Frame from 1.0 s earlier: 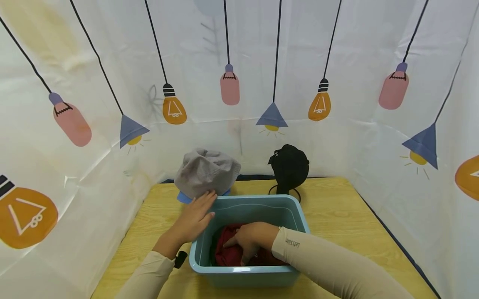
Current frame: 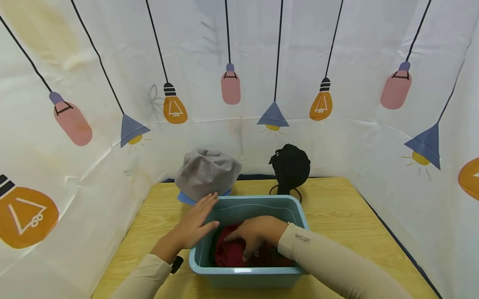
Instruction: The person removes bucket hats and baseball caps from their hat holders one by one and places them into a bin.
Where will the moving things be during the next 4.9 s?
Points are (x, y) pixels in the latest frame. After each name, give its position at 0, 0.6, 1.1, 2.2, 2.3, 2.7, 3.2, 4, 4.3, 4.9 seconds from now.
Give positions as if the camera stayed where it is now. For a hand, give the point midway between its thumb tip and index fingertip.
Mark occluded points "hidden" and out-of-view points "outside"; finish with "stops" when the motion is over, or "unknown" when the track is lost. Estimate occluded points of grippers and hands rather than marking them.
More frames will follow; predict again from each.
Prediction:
right hand: (233, 255) (240, 226) (248, 208) (267, 165) (269, 162) (277, 158) (285, 158) (293, 158) (294, 157) (300, 158)

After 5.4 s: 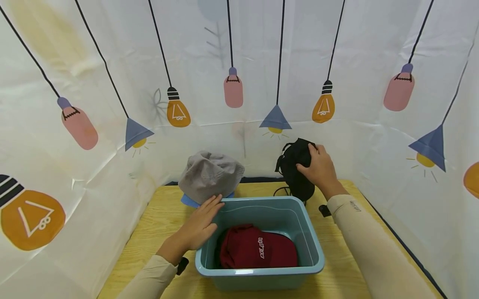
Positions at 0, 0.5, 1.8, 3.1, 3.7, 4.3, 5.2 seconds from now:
black baseball cap: (296, 167) (295, 169) (304, 150) (290, 161) (280, 182) (270, 207) (260, 230)
right hand: (306, 155) (306, 158) (317, 135) (301, 146) (287, 164) (274, 188) (261, 217)

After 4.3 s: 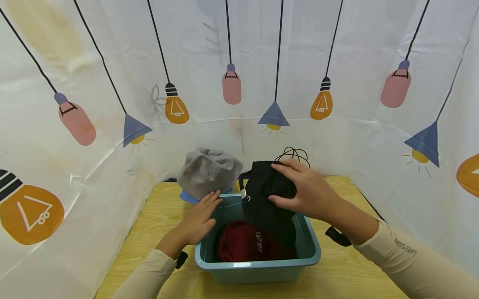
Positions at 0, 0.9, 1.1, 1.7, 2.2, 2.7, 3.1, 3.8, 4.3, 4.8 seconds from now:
black baseball cap: (268, 202) (258, 225) (255, 228) (251, 236) (251, 240) (250, 242) stops
right hand: (272, 184) (259, 212) (258, 217) (252, 234) (248, 238) (244, 244) (240, 250) (238, 255) (237, 257) (239, 250)

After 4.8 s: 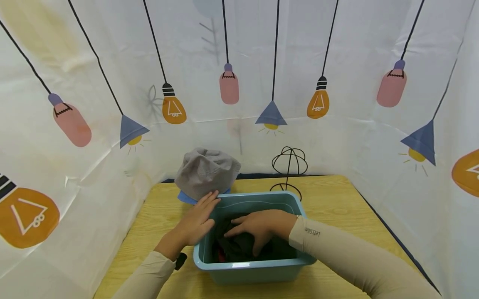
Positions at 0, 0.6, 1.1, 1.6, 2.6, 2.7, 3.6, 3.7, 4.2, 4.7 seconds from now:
right hand: (238, 250) (241, 240) (237, 245) (235, 248) (234, 248) (235, 245) (258, 228) (261, 227) (278, 219) (287, 220)

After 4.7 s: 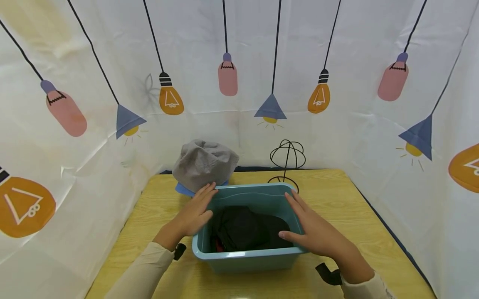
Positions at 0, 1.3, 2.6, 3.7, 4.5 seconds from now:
left hand: (214, 201) (214, 201) (211, 203) (207, 231) (207, 229)
right hand: (285, 214) (275, 200) (281, 197) (287, 195) (285, 193)

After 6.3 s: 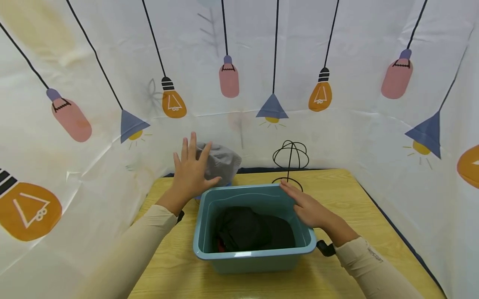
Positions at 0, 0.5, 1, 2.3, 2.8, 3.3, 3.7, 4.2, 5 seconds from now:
gray bucket hat: (216, 165) (216, 165) (216, 165) (214, 161) (213, 153) (215, 152) (226, 157) (239, 175) (243, 197)
left hand: (215, 161) (221, 153) (221, 153) (205, 148) (202, 140) (206, 137) (214, 142) (227, 159) (238, 179)

